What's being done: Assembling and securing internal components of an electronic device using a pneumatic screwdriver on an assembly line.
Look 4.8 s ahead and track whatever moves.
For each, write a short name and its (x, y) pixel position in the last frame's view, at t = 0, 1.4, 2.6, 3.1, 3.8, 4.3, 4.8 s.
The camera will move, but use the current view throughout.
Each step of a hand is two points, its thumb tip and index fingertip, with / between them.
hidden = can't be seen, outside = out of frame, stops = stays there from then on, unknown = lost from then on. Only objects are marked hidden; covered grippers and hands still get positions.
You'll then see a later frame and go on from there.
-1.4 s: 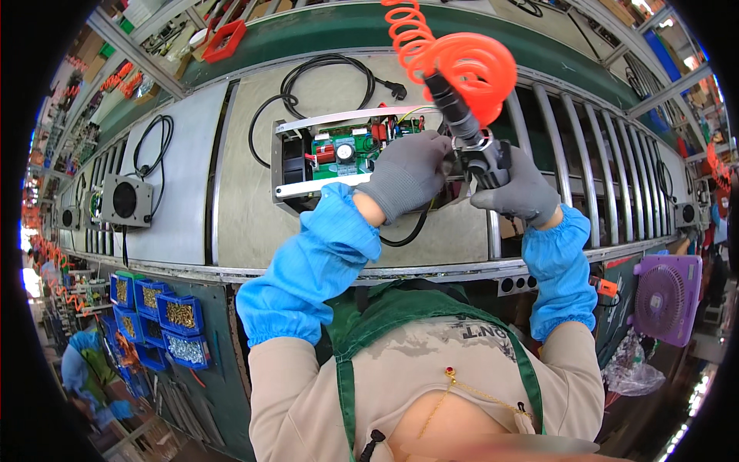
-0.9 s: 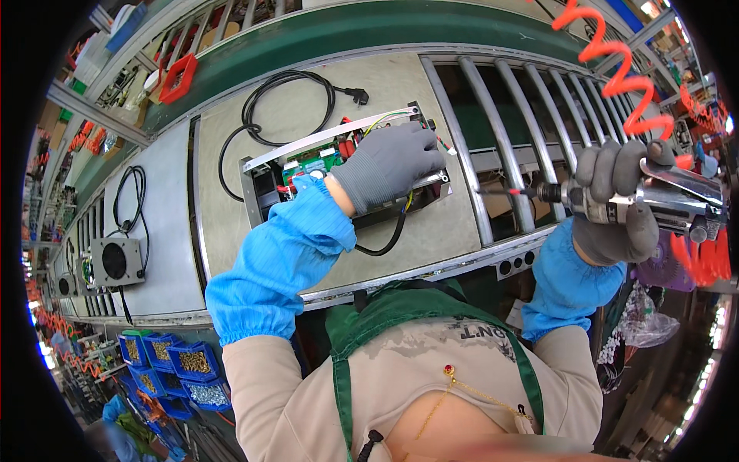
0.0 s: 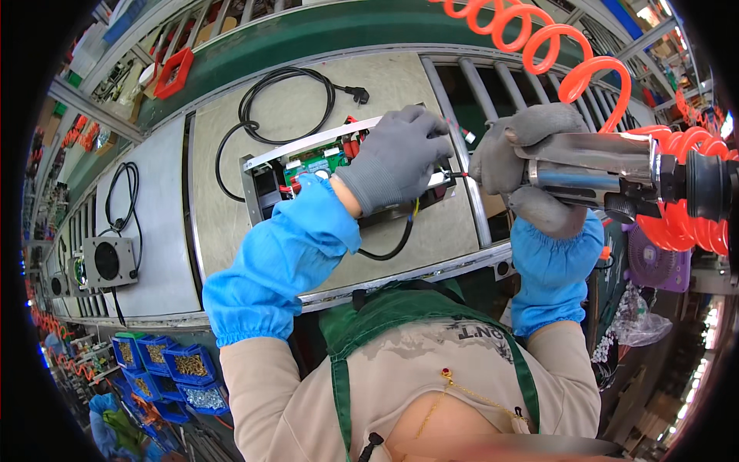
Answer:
pneumatic screwdriver: (589, 173) (589, 152) (572, 134) (566, 120) (557, 95) (593, 91) (547, 52)
open electronic device with metal rails: (341, 173) (352, 179) (348, 179) (346, 178) (334, 180) (328, 186) (307, 201)
left hand: (433, 166)/(442, 154) (439, 162)/(450, 152) (437, 174)/(450, 160) (440, 172)/(445, 160) (275, 255)/(253, 237) (267, 231)/(247, 204) (222, 289)/(212, 281)
right hand: (509, 212)/(515, 126) (524, 173)/(533, 97) (527, 140)/(526, 63) (512, 128)/(510, 62) (537, 102)/(503, 36) (616, 96)/(588, 41) (587, 57)/(554, 0)

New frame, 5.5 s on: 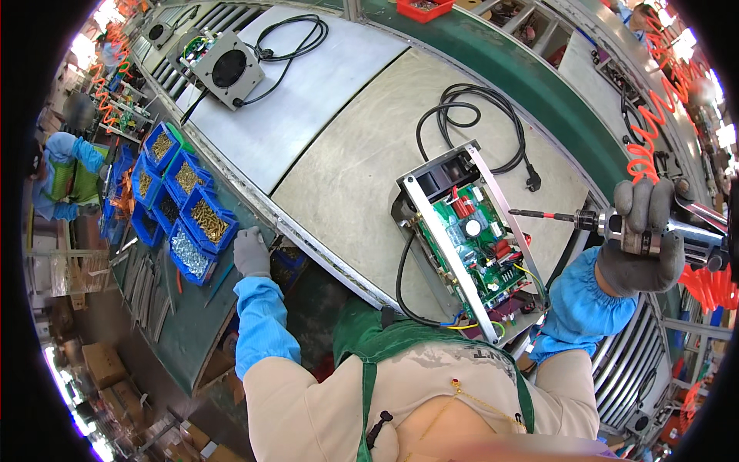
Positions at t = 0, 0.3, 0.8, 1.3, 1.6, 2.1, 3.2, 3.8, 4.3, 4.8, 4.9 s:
pneumatic screwdriver: (658, 236) (658, 218) (674, 243) (661, 225) (662, 213) (651, 167) (612, 146) (608, 146) (595, 92) (541, 55) (553, 55)
small screw: hidden hidden (489, 203) (488, 204) (498, 200) (517, 138) (486, 135) hidden hidden hidden hidden
left hand: (259, 235)/(256, 229) (364, 191)/(368, 182) (488, 213)/(483, 196) (488, 211)/(486, 198) (499, 208)/(491, 192) (469, 184)/(448, 147) (469, 179)/(448, 154) stops
right hand: (674, 240)/(681, 163) (679, 224)/(684, 141) (696, 264)/(712, 183) (686, 240)/(694, 167) (680, 233)/(691, 159) (664, 187)/(669, 118) (590, 137)/(593, 75) (584, 137)/(592, 69) (548, 97)/(539, 35) (521, 55)/(519, 9) (519, 45)/(510, 2)

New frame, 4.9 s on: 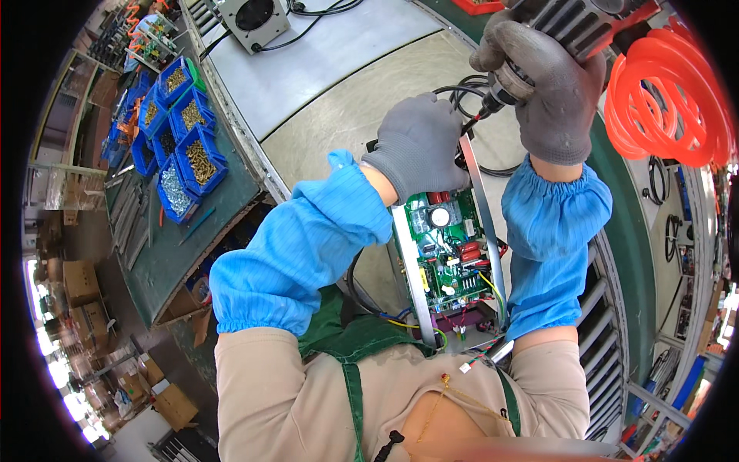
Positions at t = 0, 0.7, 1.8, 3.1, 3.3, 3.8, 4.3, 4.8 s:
pneumatic screwdriver: (554, 40) outside outside (427, 402) (433, 405) (434, 402) (425, 395) (429, 398)
open electronic device with metal rails: (443, 237) (566, 447) stops
open electronic device with purple panel: (251, 17) (251, 17) (251, 17) (234, 9) (238, 8) (254, 33) (334, 121) (403, 205)
light gray pallet board: (312, 52) (312, 52) (312, 52) (308, 48) (313, 46) (336, 80) (397, 169) (427, 206)
left hand: (457, 171)/(438, 137) (410, 140)/(417, 122) (380, 245)/(374, 244) (251, 41)/(242, 40) (249, 38)/(245, 34) (285, 82)/(277, 73) (383, 213)/(379, 194) (370, 261)/(382, 248)
right hand: (508, 19)/outside (533, 37)/(538, 19) outside (431, 386)/(439, 383) (434, 390)/(442, 387) (435, 388)/(443, 384) (428, 380)/(440, 377) (407, 384)/(418, 383)

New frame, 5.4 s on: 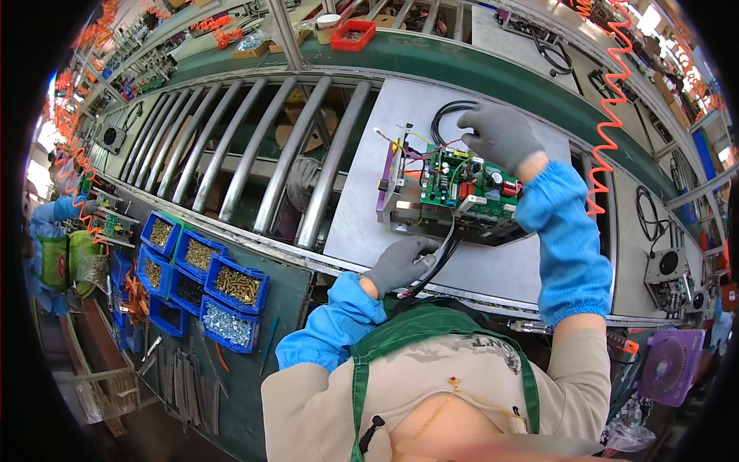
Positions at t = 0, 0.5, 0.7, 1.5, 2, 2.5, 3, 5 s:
left hand: (432, 259)/(433, 245) (428, 228)/(428, 213) (427, 220)/(429, 209) (422, 210)/(430, 208) (425, 218)/(428, 205) (424, 217)/(431, 204) (424, 216)/(431, 205) (435, 223)/(445, 211)
right hand: (467, 137)/(467, 128) (427, 192)/(431, 202) (429, 192)/(424, 198) (433, 204)/(431, 198) (437, 185)/(434, 182) (435, 190)/(431, 185) (428, 198)/(428, 188) (438, 193)/(435, 183)

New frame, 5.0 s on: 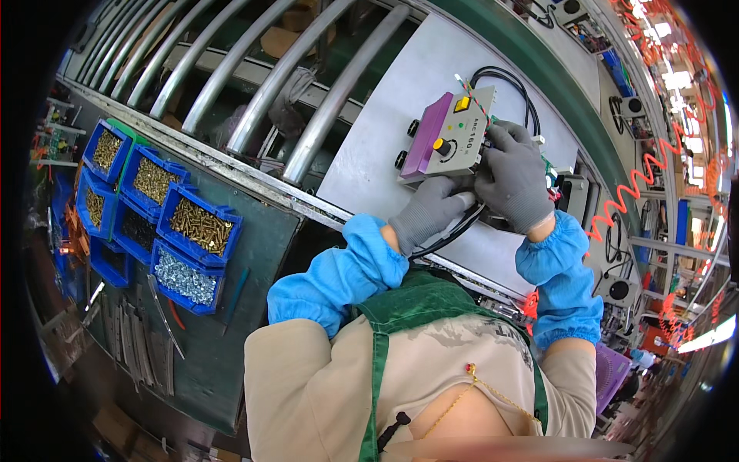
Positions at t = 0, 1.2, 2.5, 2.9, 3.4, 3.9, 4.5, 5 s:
left hand: (471, 201)/(477, 187) (461, 194)/(468, 162) (517, 196)/(513, 150) (506, 234)/(520, 214) (492, 225)/(491, 196) (481, 184)/(479, 217) (474, 189)/(474, 197) (478, 192)/(478, 200)
right hand: (488, 172)/(487, 159) (446, 247)/(442, 232) (484, 216)/(480, 204) (479, 233)/(490, 216) (494, 227)/(504, 213) (505, 206)/(506, 192) (520, 181)/(520, 173) (512, 180)/(512, 169)

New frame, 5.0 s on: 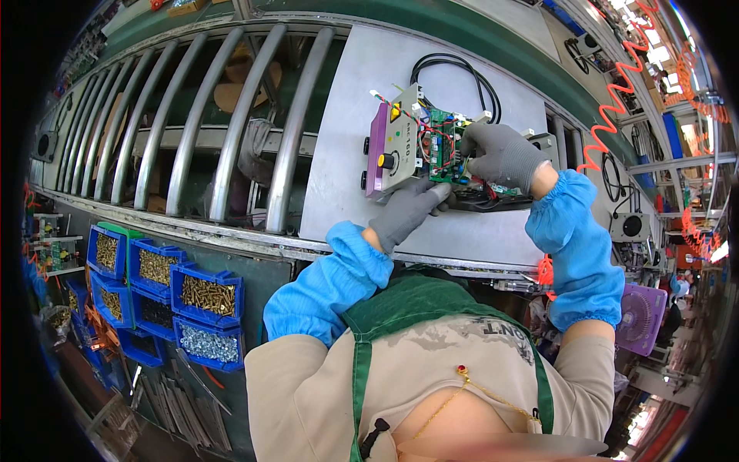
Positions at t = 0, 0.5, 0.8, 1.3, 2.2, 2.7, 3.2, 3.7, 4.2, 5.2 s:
left hand: (445, 188)/(450, 194) (452, 187)/(453, 189) (459, 178)/(443, 159) (464, 173)/(436, 156) (461, 171)/(433, 158) (453, 186)/(440, 175) (453, 171)/(437, 155) (449, 170)/(427, 157) (455, 171)/(435, 153) (445, 187)/(437, 159)
right hand: (473, 165)/(471, 154) (471, 161)/(473, 152) (469, 162)/(474, 155) (473, 159)/(479, 157) (464, 164)/(466, 157) (496, 249)/(496, 241) (490, 170)/(488, 160) (461, 158)/(456, 152) (472, 162)/(466, 156) (471, 182)/(478, 168)

